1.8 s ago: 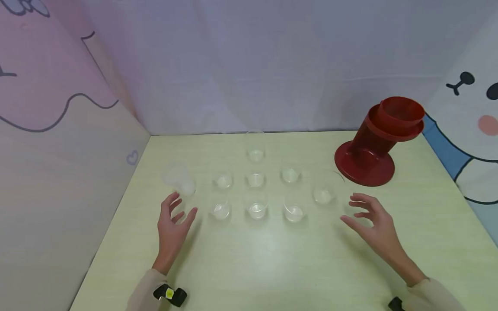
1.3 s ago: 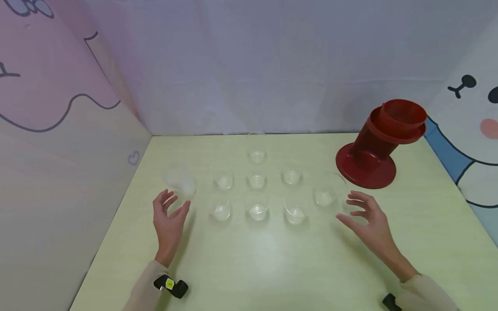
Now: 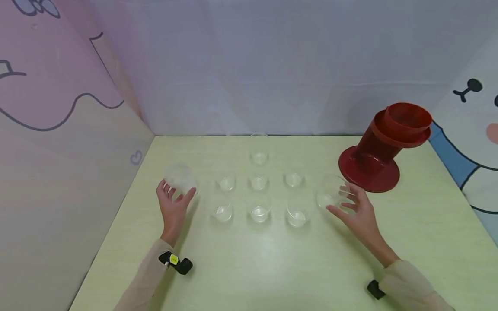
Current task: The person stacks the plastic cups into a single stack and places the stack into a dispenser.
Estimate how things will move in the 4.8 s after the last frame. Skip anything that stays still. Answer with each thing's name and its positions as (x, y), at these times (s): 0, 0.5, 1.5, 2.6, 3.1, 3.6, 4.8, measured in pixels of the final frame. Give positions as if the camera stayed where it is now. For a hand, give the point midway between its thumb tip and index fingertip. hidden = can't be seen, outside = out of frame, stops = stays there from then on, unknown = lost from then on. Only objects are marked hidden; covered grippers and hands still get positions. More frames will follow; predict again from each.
clear plastic cup: (331, 193) (331, 192) (333, 191) (334, 186) (334, 184) (333, 183) (322, 177)
right hand: (336, 195) (334, 189) (338, 188) (339, 183) (338, 180) (337, 179) (326, 172)

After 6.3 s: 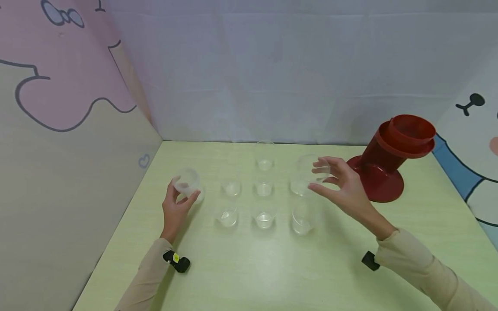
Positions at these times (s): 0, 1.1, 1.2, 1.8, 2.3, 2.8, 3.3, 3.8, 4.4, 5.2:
clear plastic cup: (311, 175) (298, 172) (297, 171) (288, 169) (279, 169) (271, 167) (266, 165) (258, 165) (250, 167) (239, 168)
right hand: (314, 172) (299, 170) (298, 169) (289, 168) (280, 169) (273, 165) (266, 165) (258, 164) (250, 166) (239, 166)

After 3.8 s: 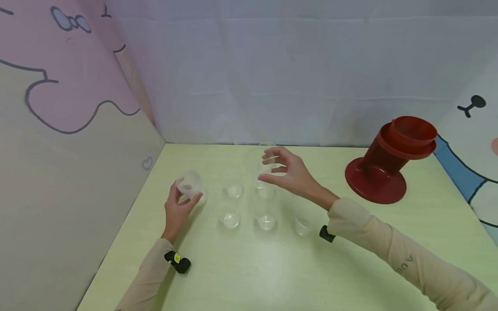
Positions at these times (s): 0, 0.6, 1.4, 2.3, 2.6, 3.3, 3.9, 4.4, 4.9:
clear plastic cup: (261, 166) (252, 168) (241, 169) (228, 166) (224, 165) (211, 163) (204, 162) (198, 162) (193, 167)
right hand: (261, 165) (252, 167) (241, 167) (229, 163) (224, 161) (209, 158) (204, 157) (196, 157) (191, 161)

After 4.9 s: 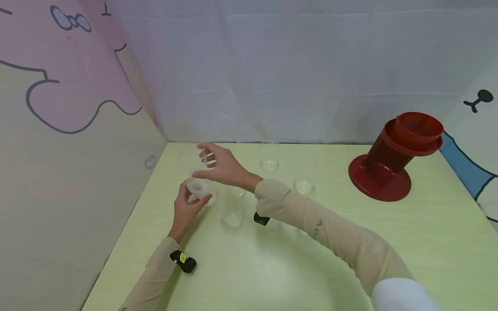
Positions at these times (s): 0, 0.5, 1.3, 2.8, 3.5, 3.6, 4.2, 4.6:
clear plastic cup: (195, 166) (195, 170) (199, 178) (201, 182) (201, 184) (201, 184) hidden hidden
right hand: (193, 160) (192, 166) (197, 173) (201, 178) (208, 182) (209, 183) (221, 190) (231, 191)

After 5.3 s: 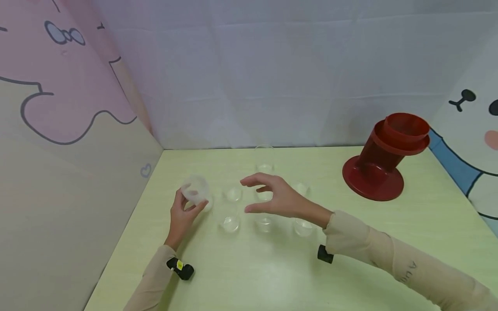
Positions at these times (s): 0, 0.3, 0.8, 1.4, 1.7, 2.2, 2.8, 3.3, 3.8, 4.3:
right hand: (242, 196) (253, 200) (269, 204) (285, 209) (296, 207) (305, 210) (309, 211) (311, 212) (309, 216) (305, 219)

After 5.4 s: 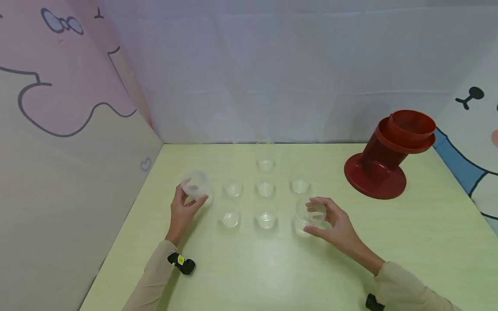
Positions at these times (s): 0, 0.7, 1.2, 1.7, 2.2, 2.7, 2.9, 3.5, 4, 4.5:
clear plastic cup: (309, 215) (309, 211) (308, 206) (306, 203) (303, 200) (300, 196) (299, 195) (294, 191) (288, 189) (281, 187)
right hand: (307, 214) (308, 210) (307, 204) (304, 202) (300, 198) (297, 194) (296, 192) (291, 189) (285, 186) (278, 184)

